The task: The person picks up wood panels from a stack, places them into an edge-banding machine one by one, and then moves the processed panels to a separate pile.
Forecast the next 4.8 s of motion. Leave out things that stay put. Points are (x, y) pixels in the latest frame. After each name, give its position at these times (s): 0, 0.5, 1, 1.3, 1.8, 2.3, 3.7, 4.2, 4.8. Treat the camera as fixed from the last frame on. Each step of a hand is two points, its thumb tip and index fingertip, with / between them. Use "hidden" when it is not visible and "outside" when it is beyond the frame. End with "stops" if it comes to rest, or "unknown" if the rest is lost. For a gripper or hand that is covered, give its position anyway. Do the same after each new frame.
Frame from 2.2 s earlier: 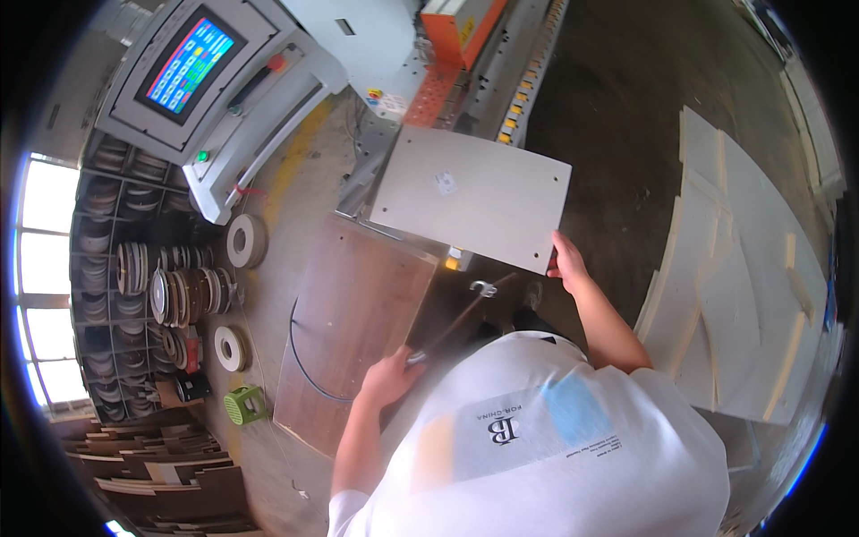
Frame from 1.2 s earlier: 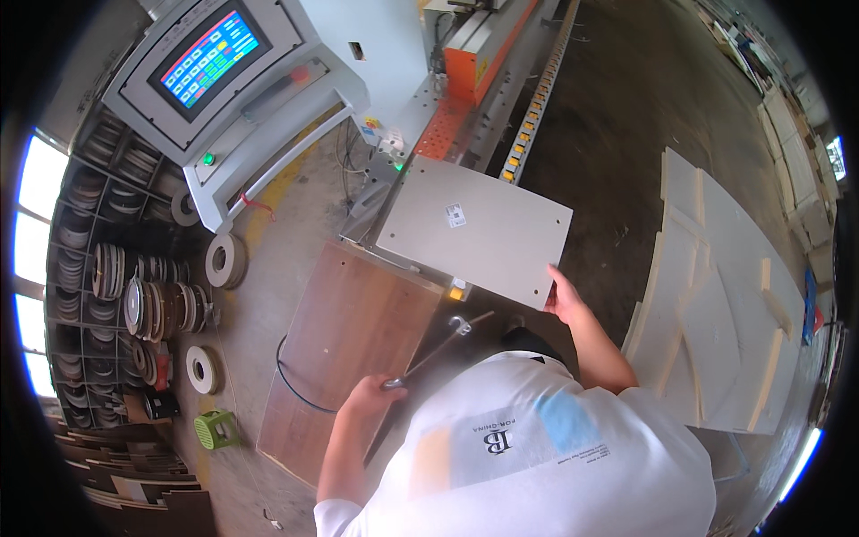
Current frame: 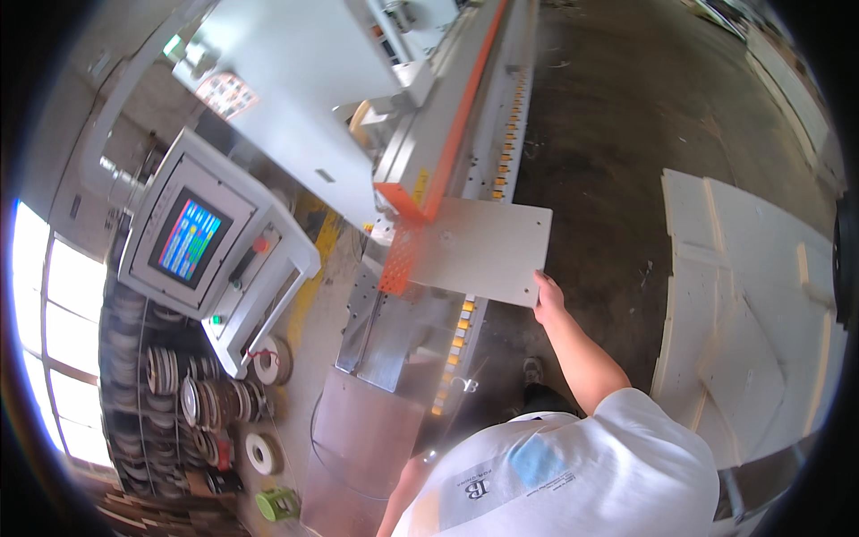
small white drilled panel: (476, 250) (531, 28) stops
medium white drilled panel: (741, 369) (741, 369) (741, 369) (745, 382) (733, 415) (754, 416) (448, 392) (398, 376) (427, 315)
metal air blow gun with hose: (444, 430) (529, 432) (603, 432) (624, 421) (649, 409) (667, 414) (386, 462) (434, 471) (435, 458)
left hand: (439, 457)/(436, 453) (473, 453)/(473, 448) (567, 459)/(560, 452) (596, 456)/(587, 450) (627, 440)/(615, 435) (640, 434)/(630, 431) (397, 492)/(398, 497) (433, 502)/(427, 502) (433, 494)/(421, 492)
right hand: (537, 272)/(534, 272) (663, 399)/(656, 396) (688, 430)/(683, 428) (717, 402)/(710, 403) (698, 436)/(694, 434) (699, 447)/(699, 437) (522, 369)/(513, 365) (470, 350)/(475, 346) (497, 290)/(496, 288)

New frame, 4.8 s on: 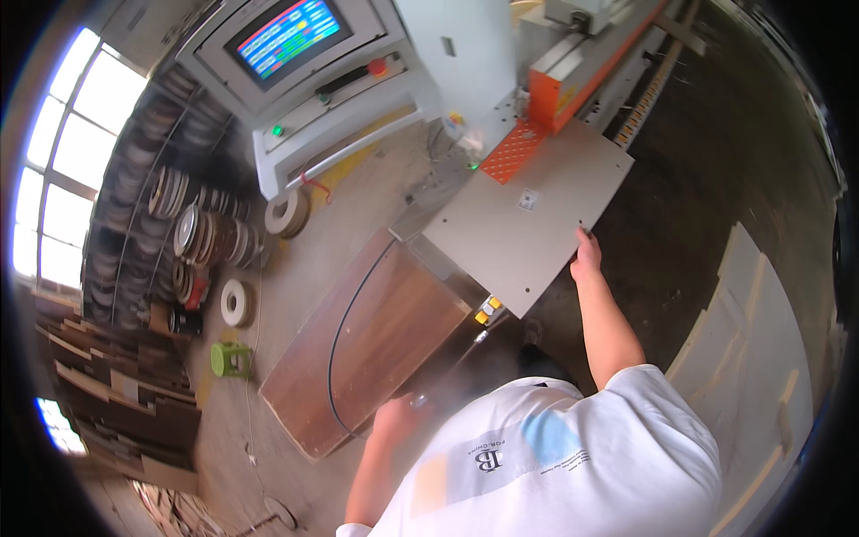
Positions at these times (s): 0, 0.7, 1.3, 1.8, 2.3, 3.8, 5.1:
medium white drilled panel: (530, 215) (785, 347) (785, 347) (785, 347) (785, 347) hidden hidden
long white drilled panel: (715, 415) (715, 415) (704, 429) (692, 424) (684, 416) (619, 350) (546, 290)
metal air blow gun with hose: (448, 369) (529, 395) (587, 409) (637, 400) (658, 383) (570, 320) (377, 336)
left hand: (433, 408)/(416, 401) (480, 401)/(476, 400) (558, 441)/(543, 440) (609, 430)/(599, 430) (633, 411)/(622, 414) (562, 365)/(563, 367) (383, 366)/(383, 384)
right hand: (577, 229)/(574, 227) (632, 451)/(629, 445) (677, 451)/(671, 447) (655, 445)/(648, 444) (644, 493)/(632, 489) (647, 431)/(634, 429) (630, 362)/(626, 360)

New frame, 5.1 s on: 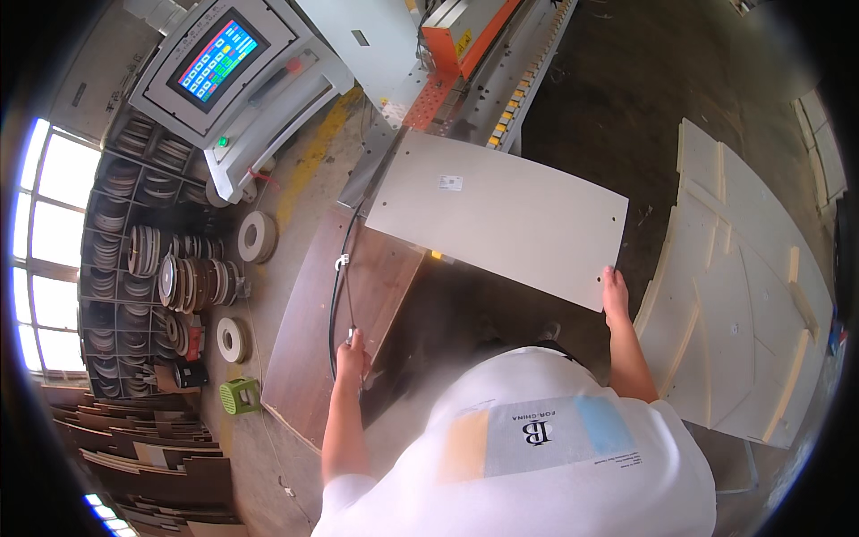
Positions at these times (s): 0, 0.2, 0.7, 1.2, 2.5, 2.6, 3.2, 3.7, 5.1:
long white drilled panel: (497, 215) (496, 213) (498, 214) (498, 203) outside stops
white grooved panel: (725, 311) (725, 311) (725, 311) (725, 311) (725, 311) (725, 311) (712, 339) (679, 348) (562, 254)
metal air blow gun with hose: (349, 301) (359, 281) (461, 328) (483, 283) (587, 327) (582, 320) (595, 307) (631, 271) (449, 176)
left hand: (361, 329)/(366, 348) (378, 309)/(383, 329) (438, 358)/(428, 354) (464, 314)/(454, 311) (536, 331)/(522, 329) (533, 327)/(521, 326) (574, 334)/(560, 334) (613, 299)/(611, 311) (449, 220)/(439, 234)
right hand: (607, 267)/(605, 269) (612, 266)/(607, 267) (595, 274)/(584, 279) (589, 255)/(578, 261) (651, 364)/(643, 358) (654, 359)/(646, 353) (686, 314)/(677, 305) (610, 356)/(600, 347) (641, 327)/(627, 327)

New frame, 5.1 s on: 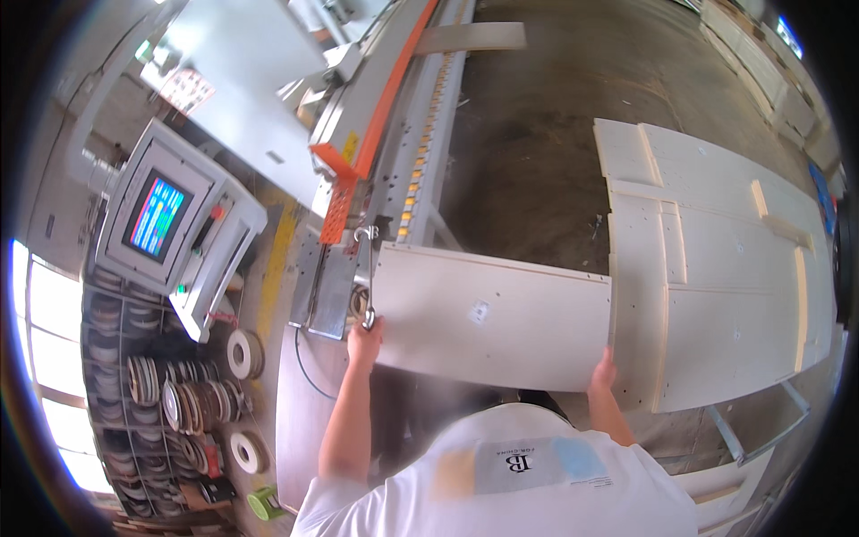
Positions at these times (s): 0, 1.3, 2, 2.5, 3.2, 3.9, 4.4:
white grooved panel: (490, 320) (473, 200) (461, 64) stops
metal air blow gun with hose: (370, 279) (279, 317) (586, 332) (687, 402) (508, 431) (194, 348) (212, 327)
left hand: (382, 319)/(378, 332) (306, 345)/(300, 347) (554, 358)/(549, 353) (641, 404)/(641, 389) (448, 437)/(448, 423) (229, 328)/(224, 327) (243, 314)/(243, 319)
right hand: (610, 347)/(598, 351) (574, 224)/(570, 224) (589, 456)/(585, 462) (593, 460)/(592, 457) (620, 384)/(613, 386) (568, 382)/(568, 382) (586, 397)/(586, 398)

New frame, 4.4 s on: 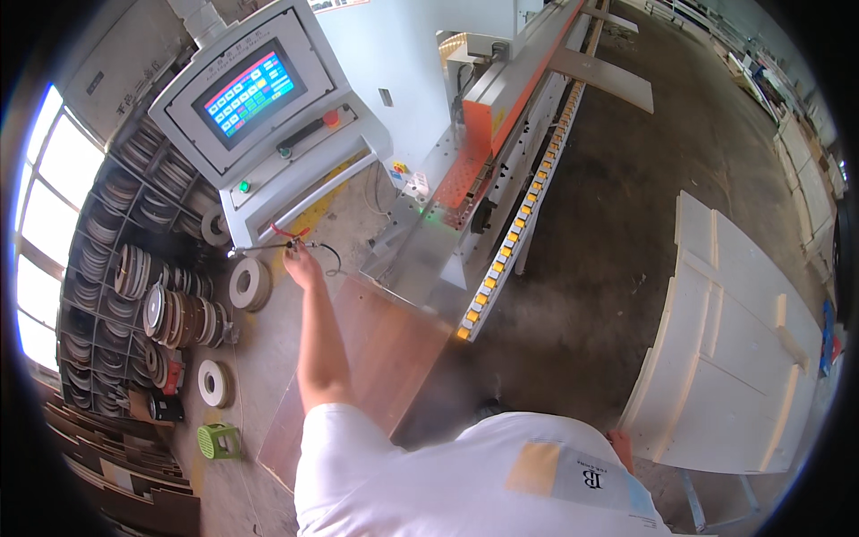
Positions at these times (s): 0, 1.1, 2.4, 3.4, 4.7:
wide white grooved panel: (725, 400) (725, 400) (693, 406) (592, 334) (584, 247)
metal air blow gun with hose: (268, 247) hidden hidden (287, 239) (287, 239)
left hand: (297, 246)/(291, 250) (467, 311)/(456, 294) (612, 374)/(609, 375) (433, 301)/(426, 310) (475, 250)/(472, 235)
right hand: (610, 430)/(607, 431) (653, 449)/(642, 466) (632, 452)/(615, 443) (664, 428)/(659, 415) (640, 344)/(633, 343)

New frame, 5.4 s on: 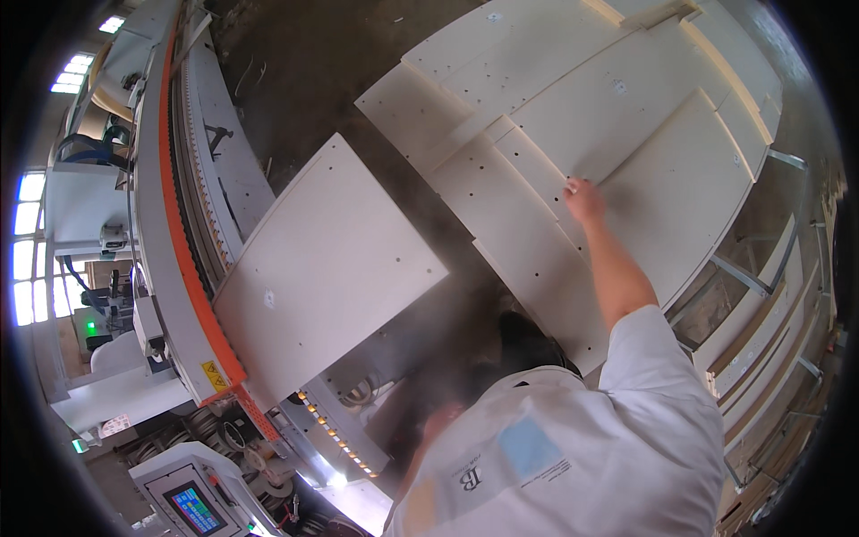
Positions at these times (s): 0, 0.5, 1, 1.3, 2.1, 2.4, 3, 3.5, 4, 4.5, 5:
long white grooved panel: (611, 97) (603, 98) (550, 180) (516, 227) (346, 408) (300, 458) (265, 475) (249, 422) (220, 400) stops
left hand: (455, 415)/(458, 406) (448, 399)/(449, 393) (449, 297)/(454, 299) (412, 330)/(421, 336) (323, 428)/(329, 431) (344, 438)/(326, 438) (344, 426)/(327, 425) (325, 417)/(315, 414) (338, 422)/(355, 420) (342, 421)/(350, 413) (395, 390)/(392, 382)
right hand: (568, 191)/(571, 186) (566, 191)/(567, 189) (477, 303)/(479, 302) (545, 238)/(548, 231) (556, 246)/(557, 250) (501, 308)/(504, 306) (461, 324)/(473, 307) (424, 289)/(438, 271) (545, 360)/(551, 351) (563, 386)/(550, 389) (550, 355)/(550, 347)

